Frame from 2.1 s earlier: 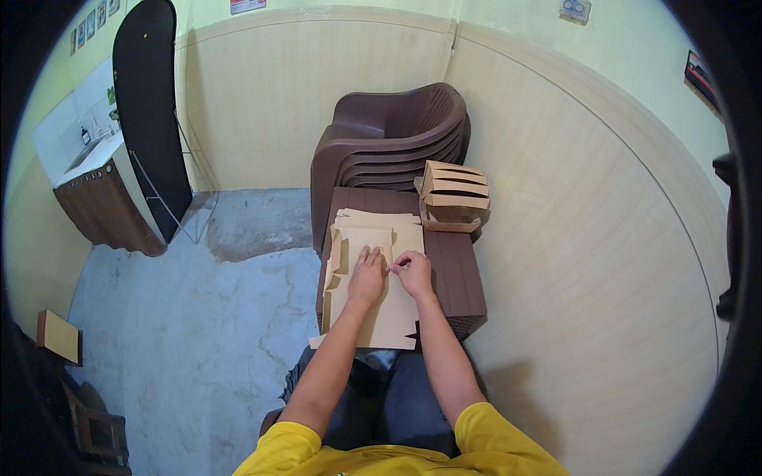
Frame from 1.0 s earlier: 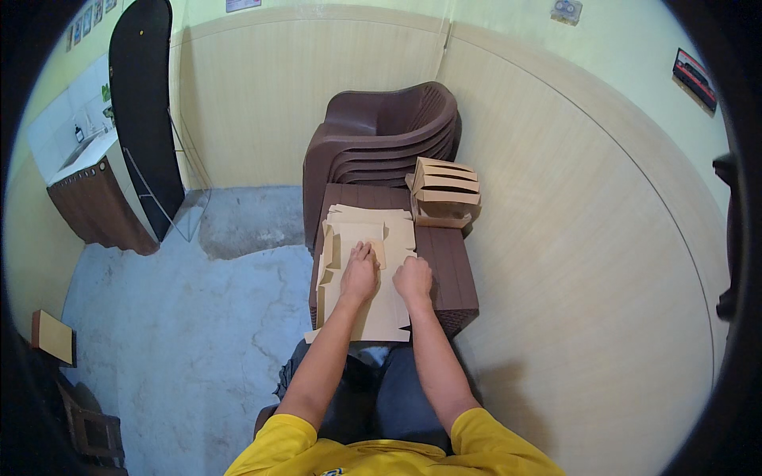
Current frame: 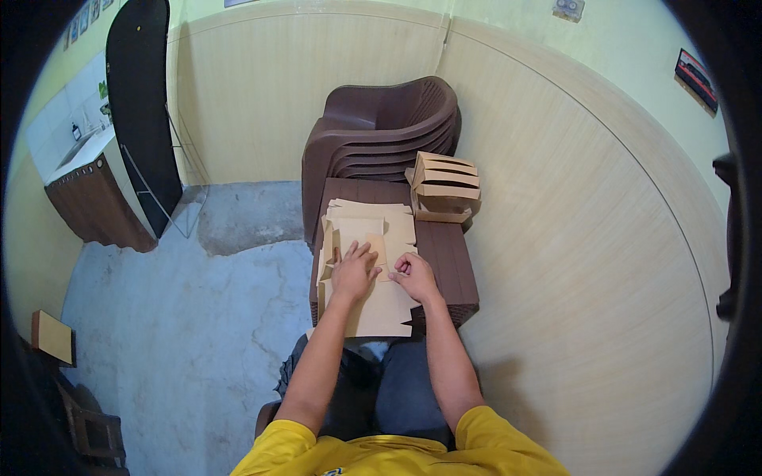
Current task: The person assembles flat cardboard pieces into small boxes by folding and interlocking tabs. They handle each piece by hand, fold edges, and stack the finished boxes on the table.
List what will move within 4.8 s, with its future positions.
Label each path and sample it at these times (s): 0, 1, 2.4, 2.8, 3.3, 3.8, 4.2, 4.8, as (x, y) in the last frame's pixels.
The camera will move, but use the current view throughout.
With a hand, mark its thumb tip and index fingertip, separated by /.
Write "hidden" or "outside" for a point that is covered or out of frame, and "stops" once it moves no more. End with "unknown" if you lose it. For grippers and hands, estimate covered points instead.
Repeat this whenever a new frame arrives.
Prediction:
left hand: (379, 271)/(375, 255) (370, 256)/(365, 241) (382, 264)/(368, 243) (383, 264)/(368, 243) (391, 267)/(367, 243) (391, 267)/(374, 244) (388, 277)/(383, 269) (388, 283)/(383, 271)
right hand: (390, 276)/(398, 268) (401, 294)/(416, 288) (397, 293)/(418, 290) (390, 285)/(399, 280) (402, 292)/(410, 273) (390, 296)/(396, 286) (395, 289)/(403, 289) (394, 265)/(405, 267)

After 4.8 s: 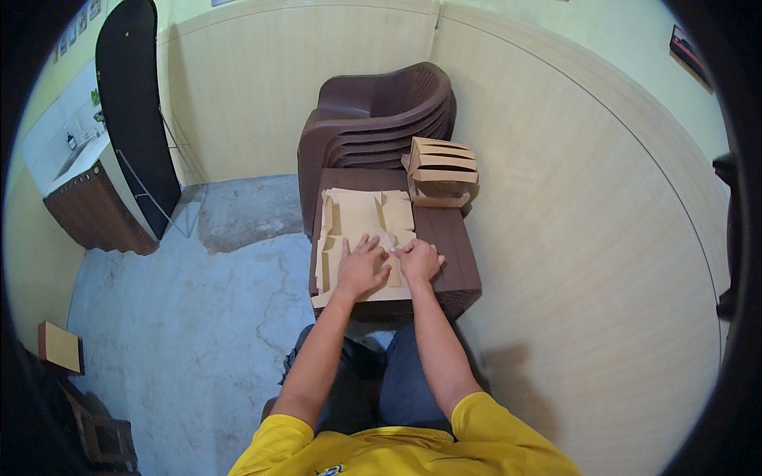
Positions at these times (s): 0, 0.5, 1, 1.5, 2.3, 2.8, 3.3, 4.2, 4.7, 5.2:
flat brown cardboard box blank: (358, 238) (356, 237) (352, 237) (354, 238) (355, 239) (356, 236) (357, 238) (357, 241) (357, 237) (330, 254)
left hand: (388, 269)/(383, 258) (391, 262)/(382, 254) (391, 260)/(384, 256) (393, 283)/(384, 256) (394, 290)/(383, 258) (358, 302)/(359, 280) (360, 301)/(357, 288) (337, 292)/(332, 290) (336, 283)/(301, 263) (368, 296)/(375, 288)
right hand: (393, 252)/(405, 253) (417, 282)/(423, 286) (402, 281)/(403, 276) (406, 285)/(416, 269) (396, 294)/(401, 268) (404, 291)/(406, 272) (392, 297)/(397, 283) (390, 283)/(400, 281) (397, 269)/(405, 264) (386, 240)/(400, 242)

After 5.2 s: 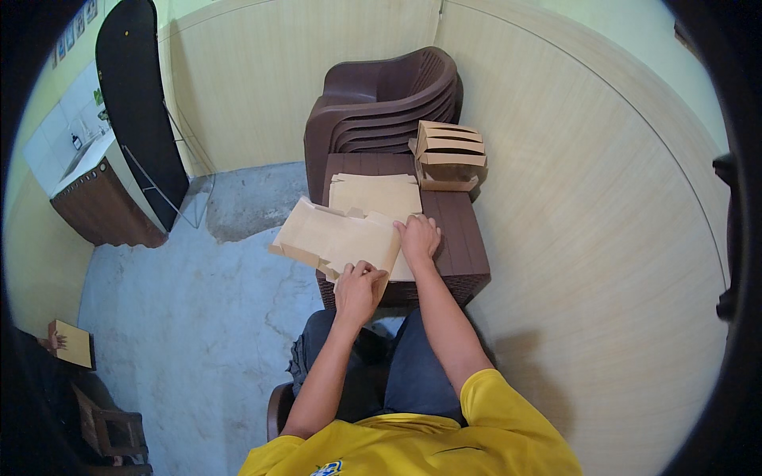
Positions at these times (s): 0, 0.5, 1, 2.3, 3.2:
left hand: (375, 282)/(382, 273) (380, 269)/(383, 255) stops
right hand: (394, 225)/(408, 227) (390, 257)/(403, 252) (391, 247)/(404, 246) (390, 264)/(401, 266) (392, 272)/(403, 274)

